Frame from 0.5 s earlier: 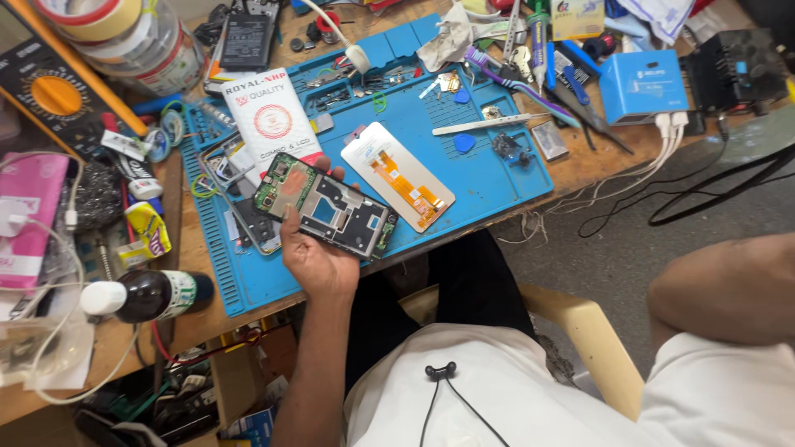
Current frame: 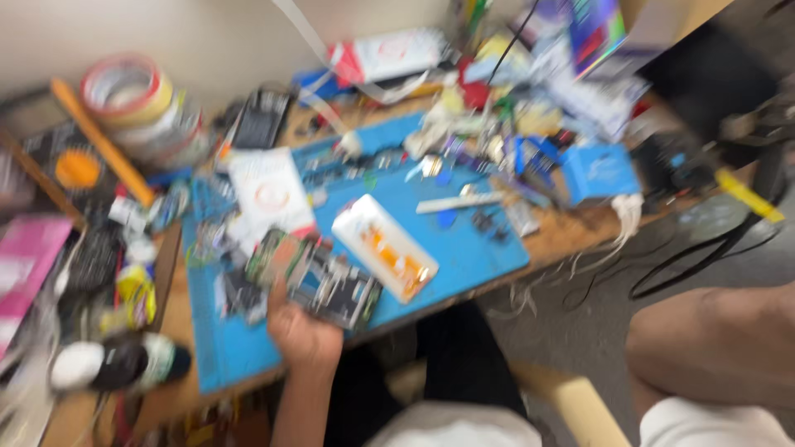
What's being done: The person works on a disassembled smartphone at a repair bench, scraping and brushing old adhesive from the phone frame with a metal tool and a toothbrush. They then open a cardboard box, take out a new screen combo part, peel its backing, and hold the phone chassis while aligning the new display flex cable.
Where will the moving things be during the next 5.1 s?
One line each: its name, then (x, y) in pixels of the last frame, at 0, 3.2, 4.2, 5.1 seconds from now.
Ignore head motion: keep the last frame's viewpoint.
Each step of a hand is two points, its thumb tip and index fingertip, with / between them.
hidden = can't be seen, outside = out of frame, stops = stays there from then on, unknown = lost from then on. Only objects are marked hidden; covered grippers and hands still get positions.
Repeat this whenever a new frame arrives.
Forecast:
disassembled phone chassis: (314, 279) (339, 278) (344, 280) (349, 277)
left hand: (278, 278)/(294, 241) (274, 279)/(313, 239) (288, 262)/(346, 235) (297, 261)/(347, 231)
right hand: (766, 385)/outside (389, 183)/(372, 173) (381, 297)/(376, 289) (379, 301)/(372, 294)

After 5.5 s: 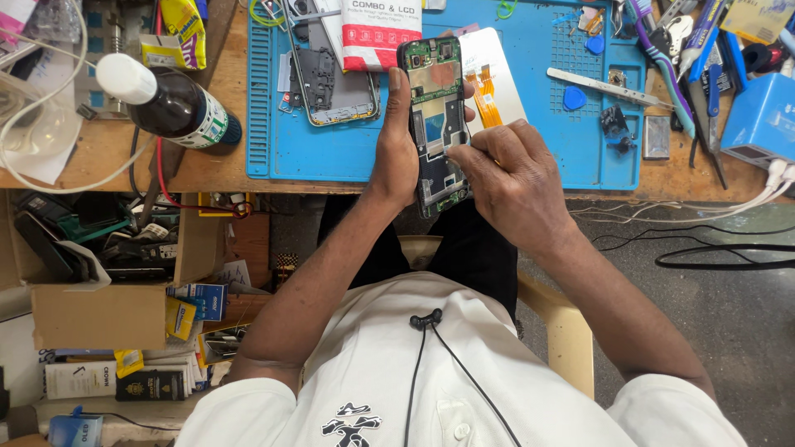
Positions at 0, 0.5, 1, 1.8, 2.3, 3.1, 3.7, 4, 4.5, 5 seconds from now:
disassembled phone chassis: (435, 127) (434, 125) (433, 125) (432, 125) (430, 119) (411, 115) stops
left hand: (389, 81)/(455, 71) (390, 80)/(455, 67) (387, 81)/(454, 70) (389, 81)/(453, 71) (378, 77)/(451, 69) (349, 99)/(417, 65) (350, 101)/(419, 68) (350, 101)/(418, 70) (355, 103)/(424, 72) (355, 100)/(423, 66)
right hand: (455, 164)/(454, 154) (491, 155)/(488, 145) (469, 158)/(462, 145) (466, 161)/(456, 146) (490, 158)/(488, 149) (452, 152)/(451, 132) (454, 153)/(448, 138) (453, 154)/(448, 138) (451, 148)/(445, 132) (473, 141)/(465, 125)

